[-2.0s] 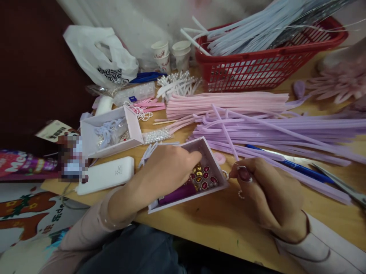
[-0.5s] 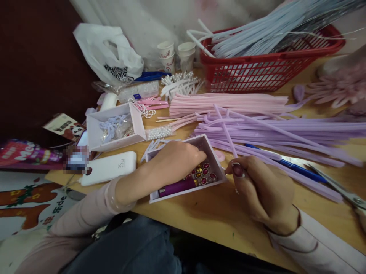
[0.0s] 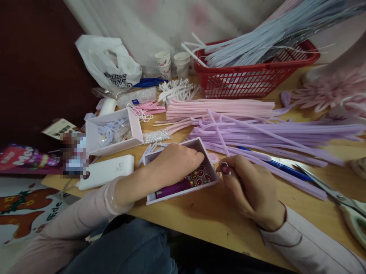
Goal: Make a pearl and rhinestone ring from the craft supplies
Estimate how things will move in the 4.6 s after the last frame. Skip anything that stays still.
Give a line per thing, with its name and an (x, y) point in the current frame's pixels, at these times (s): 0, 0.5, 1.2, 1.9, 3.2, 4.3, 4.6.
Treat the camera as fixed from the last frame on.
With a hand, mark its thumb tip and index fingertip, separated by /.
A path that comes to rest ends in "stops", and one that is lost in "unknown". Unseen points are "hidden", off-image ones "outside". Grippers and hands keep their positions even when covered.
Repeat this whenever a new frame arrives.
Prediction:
thin wire strung with white pearls: (218, 174) (210, 163) (210, 166) (215, 169) (216, 169) (218, 172) (218, 173)
left hand: (191, 159)/(192, 164) (208, 154)/(206, 169) (208, 156)/(201, 169) (219, 156)/(210, 174) (197, 173)/(195, 175) (193, 162)/(192, 167) (193, 162)/(192, 167)
right hand: (226, 170)/(220, 173) (219, 170)/(213, 174) (218, 172)/(215, 180) (213, 173)/(212, 172) (227, 164)/(221, 170) (226, 168)/(220, 171) (224, 167)/(220, 173)

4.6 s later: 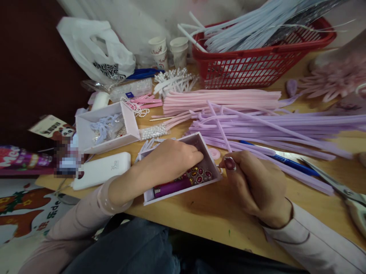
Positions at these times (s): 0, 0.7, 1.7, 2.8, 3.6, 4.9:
thin wire strung with white pearls: (220, 170) (219, 171) (210, 162) (220, 170) (217, 168) (208, 164)
left hand: (193, 158)/(191, 164) (197, 164)/(194, 168) (207, 152)/(199, 172) (224, 157)/(212, 173) (195, 166)/(205, 169) (212, 154)/(199, 172)
right hand: (227, 165)/(222, 171) (225, 166)/(220, 171) (221, 170)/(214, 173) (219, 171)/(216, 175) (228, 165)/(221, 167) (220, 170)/(215, 178)

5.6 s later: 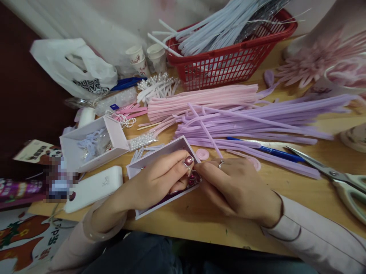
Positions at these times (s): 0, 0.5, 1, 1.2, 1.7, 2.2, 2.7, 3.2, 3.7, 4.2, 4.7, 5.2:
thin wire strung with white pearls: (193, 170) (200, 175) (207, 176) (202, 168) (201, 168) (201, 168) (200, 169) (194, 171) (192, 171) (194, 169) (205, 176) (202, 179)
left hand: (194, 159)/(186, 178) (198, 162)/(192, 177) (202, 162)/(191, 174) (197, 154)/(192, 169) (189, 171)/(195, 173) (189, 174)/(189, 178) (187, 157)/(188, 167) (193, 155)/(185, 177) (197, 158)/(188, 177) (197, 158)/(191, 178) (199, 164)/(190, 182) (189, 174)/(192, 184)
right hand: (203, 175)/(201, 182) (201, 178)/(200, 180) (204, 176)/(199, 176) (212, 171)/(202, 172) (223, 168)/(211, 169) (220, 168)/(208, 170) (212, 172)/(201, 171) (206, 174)/(199, 181) (205, 173)/(198, 181) (206, 175)/(199, 179) (202, 178)/(203, 181) (230, 185)/(195, 172)

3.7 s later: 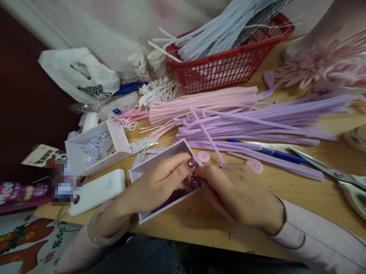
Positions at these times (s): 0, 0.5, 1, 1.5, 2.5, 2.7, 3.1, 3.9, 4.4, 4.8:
thin wire strung with white pearls: (193, 174) (195, 172) (206, 179) (203, 182) (125, 147) (123, 143) (116, 146) (120, 132) (105, 124) hidden
left hand: (198, 161)/(189, 180) (197, 161)/(192, 180) (200, 167)/(191, 185) (190, 177)/(193, 187) (131, 157)/(132, 158) (123, 150)/(130, 149) (110, 144)/(118, 148) (120, 140)/(132, 144) (38, 116)/(42, 141) unknown
right hand: (206, 176)/(199, 183) (206, 178)/(200, 182) (202, 181)/(204, 184) (227, 188)/(195, 175) (92, 114)/(128, 146) (72, 123)/(117, 129) (94, 121)/(105, 120) (98, 151)/(140, 140) (128, 154)/(162, 144) unknown

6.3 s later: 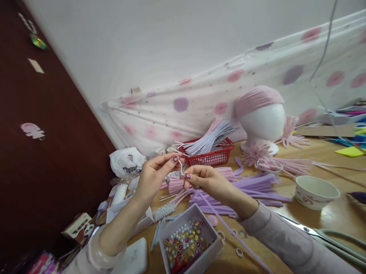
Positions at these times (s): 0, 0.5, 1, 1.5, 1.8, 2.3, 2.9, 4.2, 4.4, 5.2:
thin wire strung with white pearls: (181, 166) (180, 170) (179, 171) (178, 170) (177, 173) (182, 176) (183, 179) (185, 183) (184, 180) (180, 182)
left hand: (178, 158)/(181, 155) (174, 163)/(175, 160) (173, 161)/(178, 159) (165, 166)/(164, 177) (169, 172)/(168, 183) (178, 175)/(178, 187) (179, 181)/(179, 195) (180, 189)/(176, 209) (178, 186)/(168, 202) (175, 180)/(163, 189)
right hand: (184, 174)/(183, 181) (185, 173)/(189, 177) (184, 177)/(186, 174) (187, 175)/(190, 176) (185, 180)/(187, 182) (185, 182)/(184, 183) (187, 185)/(186, 179) (189, 185)/(185, 187) (186, 186)/(184, 186) (180, 190)/(178, 196)

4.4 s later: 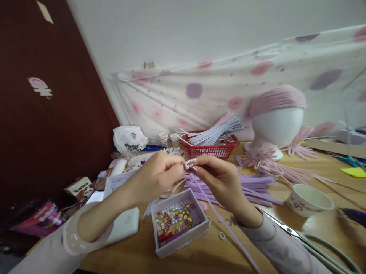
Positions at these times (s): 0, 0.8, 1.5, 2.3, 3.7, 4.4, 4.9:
left hand: (183, 166)/(171, 178) (180, 162)/(167, 167) (180, 164)/(169, 171) (183, 168)/(176, 181) (186, 163)/(182, 175) (186, 166)/(183, 178) (187, 165)/(184, 179)
right hand: (190, 168)/(189, 168) (184, 170)/(180, 176) (188, 167)/(192, 182) (192, 168)/(192, 175) (195, 168)/(192, 172) (192, 167)/(193, 170) (193, 167)/(191, 166)

